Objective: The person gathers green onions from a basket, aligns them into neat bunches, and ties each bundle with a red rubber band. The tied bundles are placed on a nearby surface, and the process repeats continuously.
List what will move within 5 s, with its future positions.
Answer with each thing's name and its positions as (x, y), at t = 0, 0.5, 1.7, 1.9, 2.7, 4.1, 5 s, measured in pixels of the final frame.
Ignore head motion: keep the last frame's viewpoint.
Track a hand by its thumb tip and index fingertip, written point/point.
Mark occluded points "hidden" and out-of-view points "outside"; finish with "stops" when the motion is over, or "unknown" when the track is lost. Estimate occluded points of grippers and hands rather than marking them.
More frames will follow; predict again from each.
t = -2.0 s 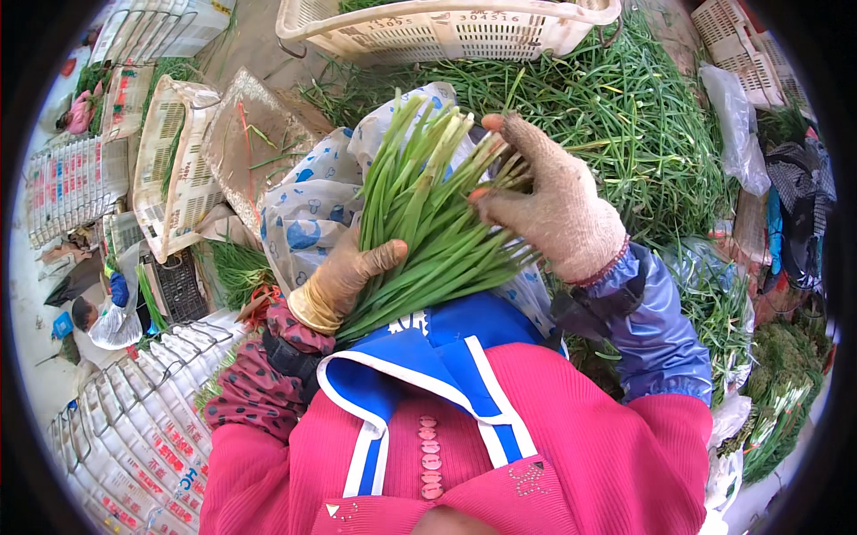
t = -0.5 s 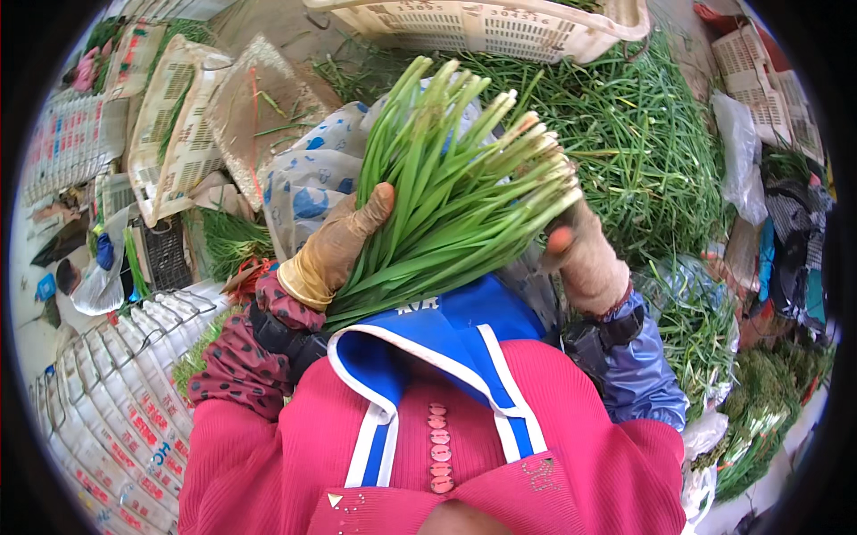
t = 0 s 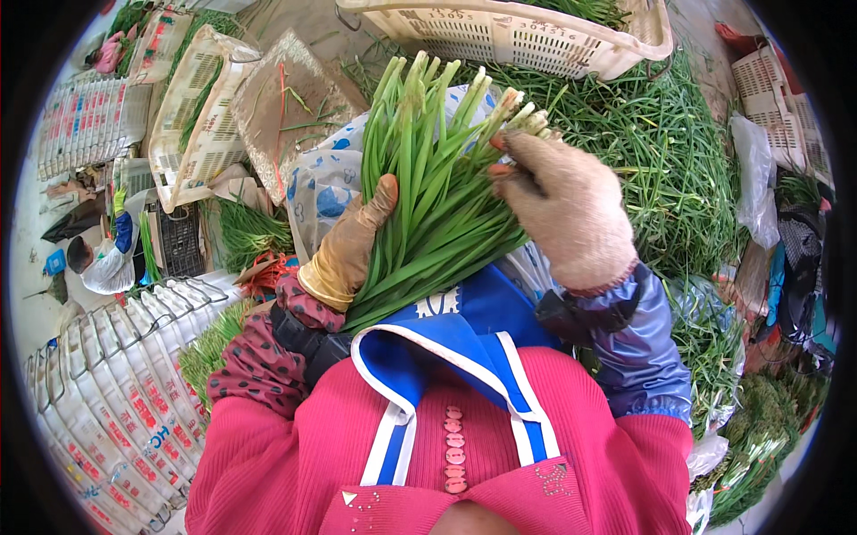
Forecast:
neat bunch of green onions: (428, 201) (442, 203) (463, 215) (460, 218) (478, 220) (735, 16) (545, 21)
left hand: (385, 173)/(438, 174) (406, 184)/(440, 179) (433, 191)/(460, 216) (442, 198)/(472, 221) (507, 172)/(515, 147) (366, 102)/(374, 74) unknown
right hand: (508, 180)/(512, 161) (523, 207)/(526, 203) (560, 214)/(546, 108) (554, 195)/(525, 90) (548, 176)/(515, 109) unknown

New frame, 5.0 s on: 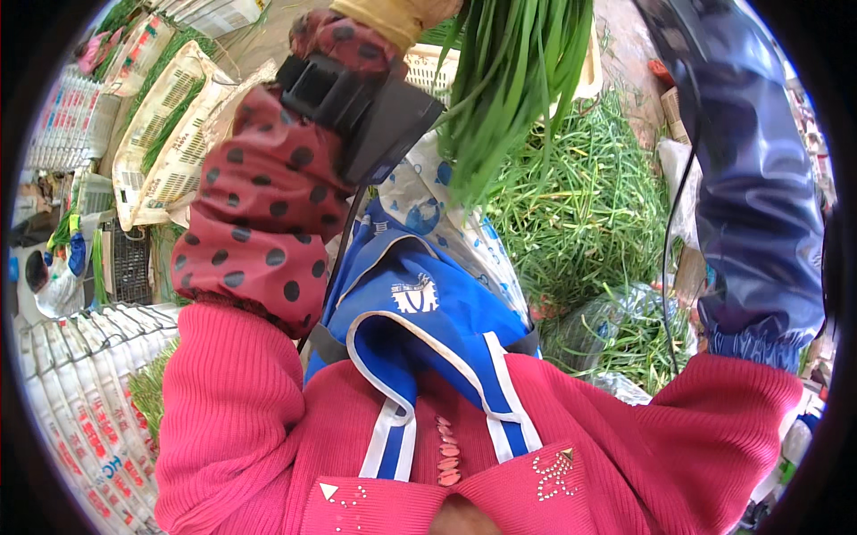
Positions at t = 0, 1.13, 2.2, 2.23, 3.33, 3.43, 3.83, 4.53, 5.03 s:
neat bunch of green onions: (516, 60) (332, 159) (328, 169) (326, 169) (347, 169) (346, 163) (324, 87) (325, 102) (352, 119)
left hand: outside (209, 134)/(213, 114) (205, 157)/(208, 140) (204, 158)/(207, 140) (204, 186)/(212, 169) (210, 178)/(216, 160) (221, 125)/(215, 111) (297, 157)/(275, 145) (264, 157)/(261, 156)
right hand: outside (502, 159)/(492, 138) (480, 159)/(484, 138) (462, 163)/(469, 143) (429, 118)/(415, 102) (447, 126)/(438, 97) (286, 166)/(248, 98) (267, 121)/(260, 100) (289, 130)/(282, 124)

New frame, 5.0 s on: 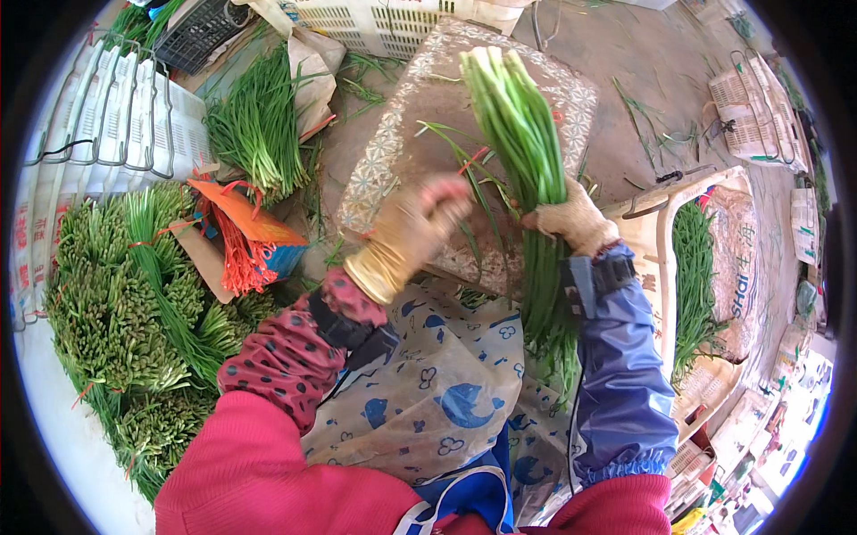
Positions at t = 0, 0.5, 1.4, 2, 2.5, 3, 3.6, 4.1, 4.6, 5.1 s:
neat bunch of green onions: (542, 207) (552, 221) (550, 230) (468, 161) (447, 179) stops
loose handful of green onions: hidden hidden hidden hidden hidden hidden (678, 377) (678, 377) (663, 384) (709, 365)
left hand: (469, 213)/(463, 192) (454, 131)/(466, 144) (423, 242)/(368, 152) (299, 122)/(309, 119) (347, 119)/(348, 112) (722, 283)/(729, 281) (663, 346)/(663, 345) (619, 370)/(651, 364) (627, 363)/(647, 373) (685, 342)/(713, 329)
right hand: (522, 215)/(521, 177) (545, 246)/(523, 197) (538, 274)/(519, 235) (491, 175)/(505, 127) (586, 212)/(618, 159) (655, 432)/(660, 424) (662, 436)/(667, 431) stops

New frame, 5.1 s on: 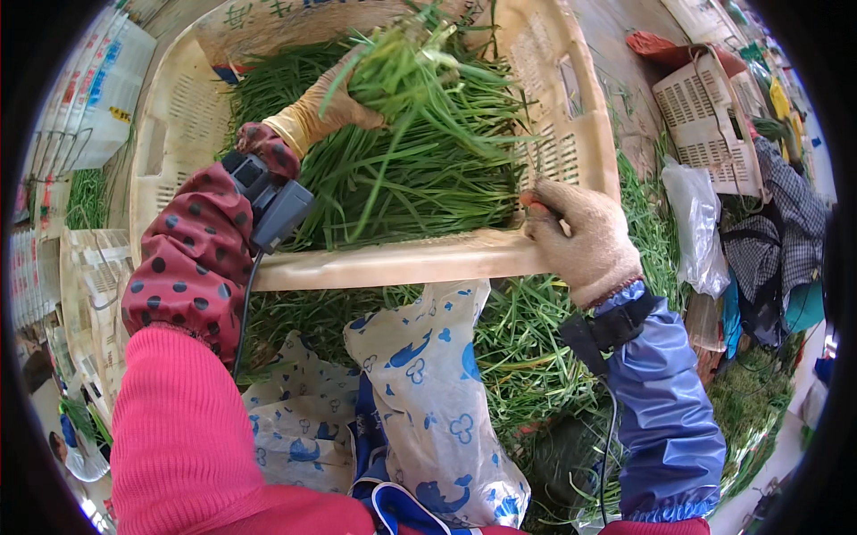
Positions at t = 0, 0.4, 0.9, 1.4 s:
loose handful of green onions: (388, 87) (348, 84) (332, 115) outside
left hand: (380, 122)/(387, 49) (382, 119)/(388, 44) (355, 161)/(362, 123) (332, 416)/(349, 306)
right hand: (543, 217)/(537, 201) (451, 147)/(475, 78) (366, 79)/(385, 54) (497, 28)/outside

